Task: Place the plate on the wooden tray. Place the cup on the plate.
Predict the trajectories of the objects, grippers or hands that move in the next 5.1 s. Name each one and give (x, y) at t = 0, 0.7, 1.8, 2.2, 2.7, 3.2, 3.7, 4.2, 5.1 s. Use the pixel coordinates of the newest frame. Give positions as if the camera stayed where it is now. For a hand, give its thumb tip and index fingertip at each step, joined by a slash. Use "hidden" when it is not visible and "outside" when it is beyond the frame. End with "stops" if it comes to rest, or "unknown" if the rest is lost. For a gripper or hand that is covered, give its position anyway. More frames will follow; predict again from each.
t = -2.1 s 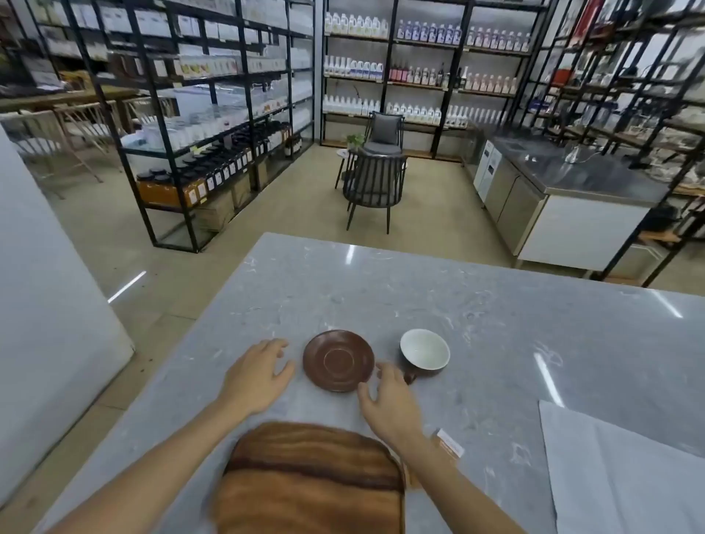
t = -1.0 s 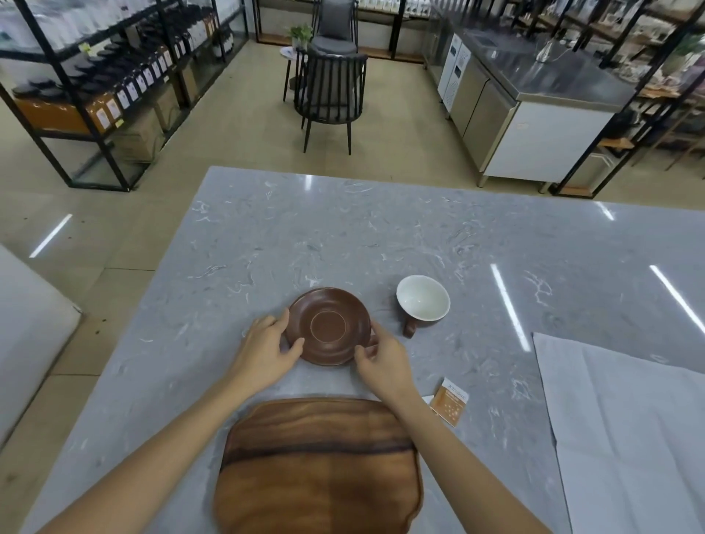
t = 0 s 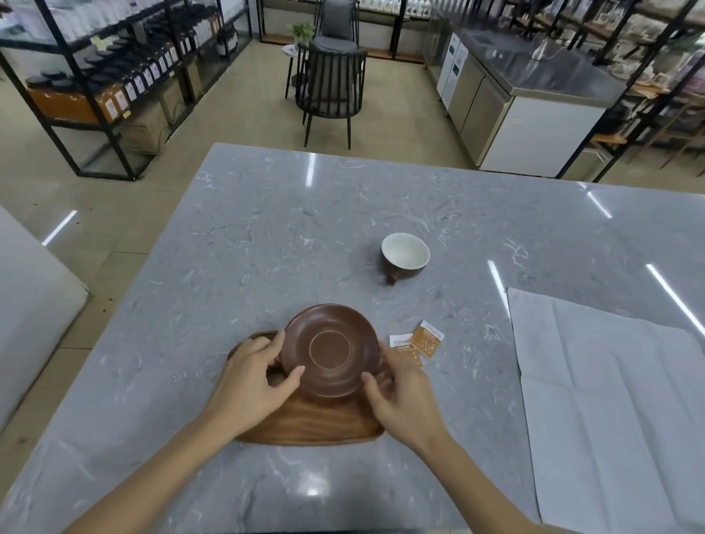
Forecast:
brown saucer plate: (329, 349) (323, 379) (319, 378) (319, 378) (316, 384) stops
brown cup with white interior: (404, 255) (404, 255) (404, 255) (404, 255) (404, 255) (404, 255) (405, 253) (400, 250) (340, 293)
left hand: (301, 368)/(284, 325) (295, 400)/(273, 354) (290, 399)/(271, 356) (290, 399)/(273, 358) (287, 289)/(289, 271) (364, 271)/(374, 228) (383, 271)/(404, 242) (382, 272)/(403, 232) (328, 330)/(331, 266)
right hand: (366, 374)/(361, 349) (358, 403)/(362, 364) (351, 404)/(360, 364) (352, 404)/(358, 367) (406, 324)/(401, 317) (404, 288)/(403, 286) (397, 282)/(393, 283) (397, 285)/(394, 286) (354, 345)/(352, 347)

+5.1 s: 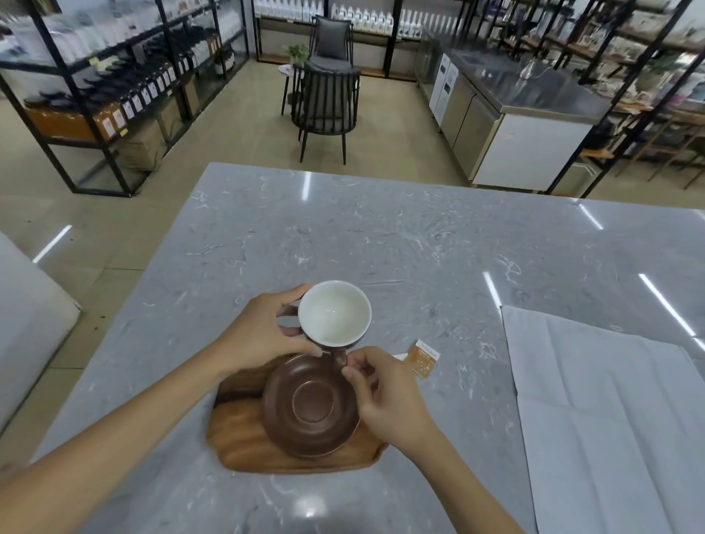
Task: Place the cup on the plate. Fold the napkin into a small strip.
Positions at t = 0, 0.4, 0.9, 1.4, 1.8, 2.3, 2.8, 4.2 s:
brown cup with white interior: (334, 316) (314, 367) (313, 391) stops
left hand: (322, 354)/(325, 288) (296, 410)/(308, 337) (296, 436)/(311, 364) (296, 432)/(300, 353) (301, 433)/(294, 364) (298, 427)/(298, 366) (299, 427)/(297, 366) (410, 449)/(432, 415)
right hand: (348, 369)/(346, 371) (325, 425)/(323, 430) (324, 450)/(321, 452) (321, 448)/(318, 449) (336, 413)/(338, 369) (337, 412)/(340, 371) (339, 412)/(341, 371) (510, 473)/(512, 441)

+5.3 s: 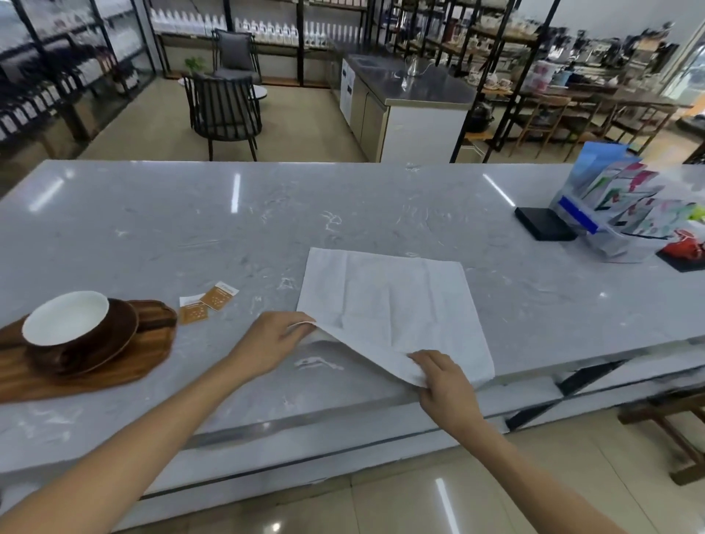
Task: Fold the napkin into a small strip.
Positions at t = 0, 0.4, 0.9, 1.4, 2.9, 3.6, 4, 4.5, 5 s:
white cloth napkin: (391, 310) (380, 292) (363, 220) (362, 230) (343, 358) (348, 352) (347, 329) (347, 277) (347, 235)
left hand: (308, 325)/(319, 324) (287, 248)/(292, 258) (245, 133)/(254, 133) (230, 159)/(239, 156) (252, 315)/(253, 300) (261, 396)/(272, 358) (246, 349)/(252, 338) (230, 236)/(222, 232) (250, 222)/(256, 211)
right hand: (428, 390)/(411, 359) (484, 306)/(472, 292) (505, 161)/(498, 186) (523, 183)/(515, 189) (439, 307)/(440, 299) (447, 400)/(434, 364) (457, 317)/(447, 314) (475, 212)/(462, 220) (456, 202)/(452, 201)

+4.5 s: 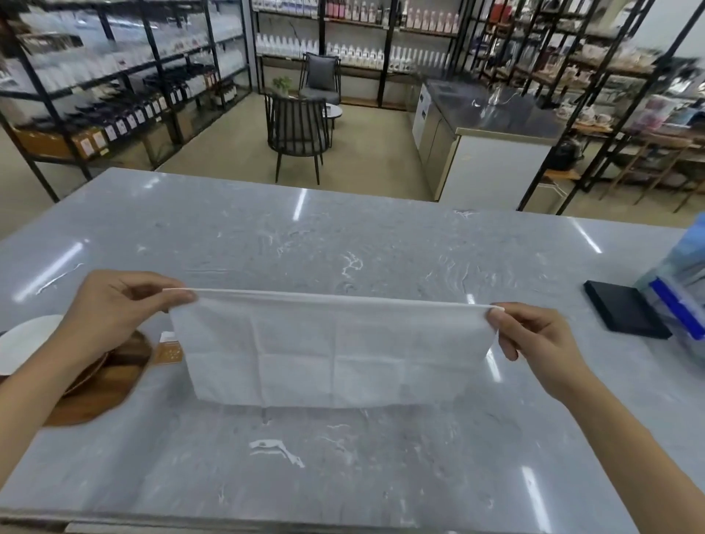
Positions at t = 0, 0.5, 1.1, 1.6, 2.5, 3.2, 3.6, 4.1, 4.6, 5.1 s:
white cloth napkin: (335, 349) (350, 293) (358, 378) (370, 388) (420, 300) (393, 276) (380, 264) (380, 219) (347, 391) (346, 386)
left hand: (183, 297)/(181, 289) (222, 277)/(227, 267) (254, 443)/(258, 444) (302, 452)/(301, 441) (356, 226)/(355, 215) (337, 102)/(342, 92) (311, 149)/(319, 146) (318, 127)/(324, 126) (274, 435)/(281, 432) (299, 332)/(301, 331)
right hand: (500, 313)/(483, 315) (485, 284)/(480, 282) (482, 422)/(469, 412) (310, 451)/(313, 424) (521, 237)/(515, 223) (550, 118)/(545, 114) (509, 161)/(501, 159) (482, 150)/(479, 134) (438, 460)/(435, 456) (417, 344)/(412, 332)

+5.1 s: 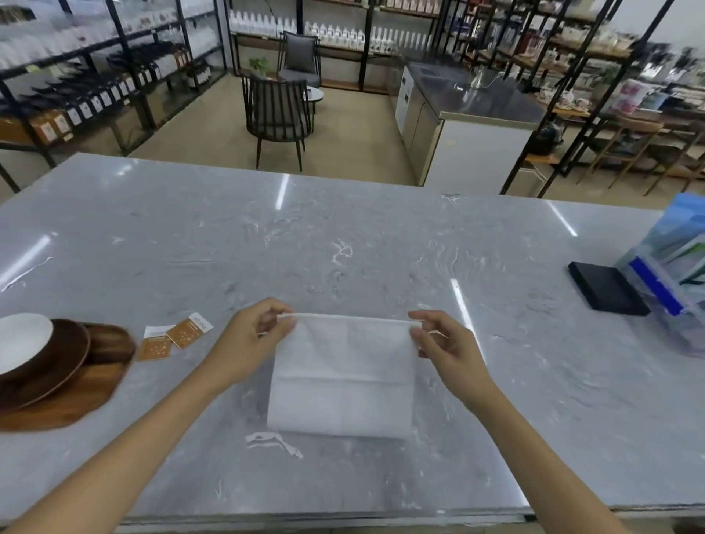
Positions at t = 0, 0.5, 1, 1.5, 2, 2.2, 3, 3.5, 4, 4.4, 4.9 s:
white cloth napkin: (344, 375) (341, 372) (347, 323) (372, 226) (359, 321) (347, 341) (336, 352) (338, 355) (338, 352) (338, 357) (339, 359)
left hand: (293, 322)/(295, 321) (298, 322)/(299, 316) (306, 269)/(312, 255) (281, 109)/(282, 95) (284, 150)/(291, 149) (307, 209)/(304, 208) (277, 341)/(287, 337) (278, 400)/(284, 395) (280, 396)/(277, 400) (337, 331)/(336, 304) (312, 315)/(316, 291)
right hand: (415, 330)/(409, 318) (395, 328)/(398, 320) (408, 282)/(405, 286) (514, 146)/(501, 144) (485, 164)/(474, 182) (424, 215)/(424, 232) (408, 336)/(405, 334) (392, 413)/(390, 408) (385, 409)/(384, 409) (370, 332)/(381, 308) (385, 327)/(387, 305)

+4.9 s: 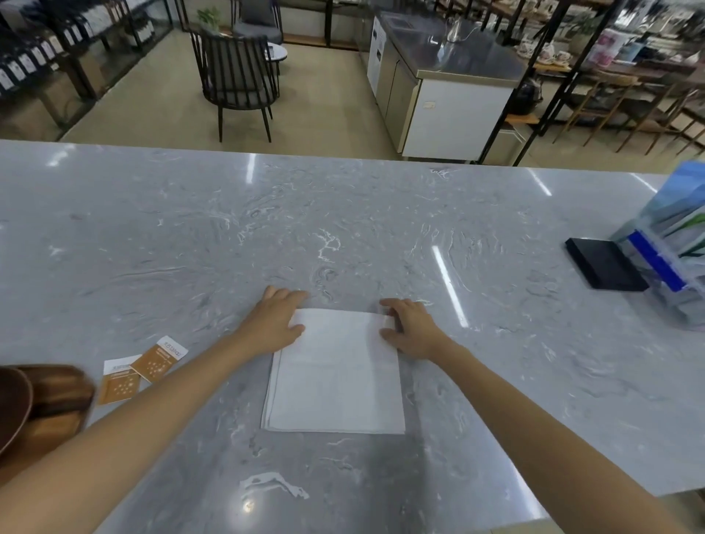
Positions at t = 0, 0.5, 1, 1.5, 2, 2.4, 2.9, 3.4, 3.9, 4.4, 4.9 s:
white cloth napkin: (336, 370) (330, 380) (332, 395) (338, 396) (336, 406) (327, 419) (328, 427) (350, 312) (330, 416) (328, 403) (323, 390)
left hand: (302, 324)/(305, 295) (278, 346)/(286, 343) (286, 423)/(288, 424) (314, 394)/(314, 372) (299, 424)/(285, 398) (367, 377)/(383, 355) (380, 381)/(383, 377) (336, 281)/(346, 271) (317, 481)/(330, 471) (306, 440)/(317, 438) (300, 385)/(294, 391)
right hand: (385, 331)/(384, 304) (398, 341)/(394, 338) (406, 419)/(395, 412) (384, 394)/(378, 368) (395, 395)/(406, 361) (391, 409)/(407, 392) (396, 414)/(399, 395) (385, 286)/(386, 284) (381, 470)/(370, 459) (366, 421)/(362, 400) (345, 370)/(353, 346)

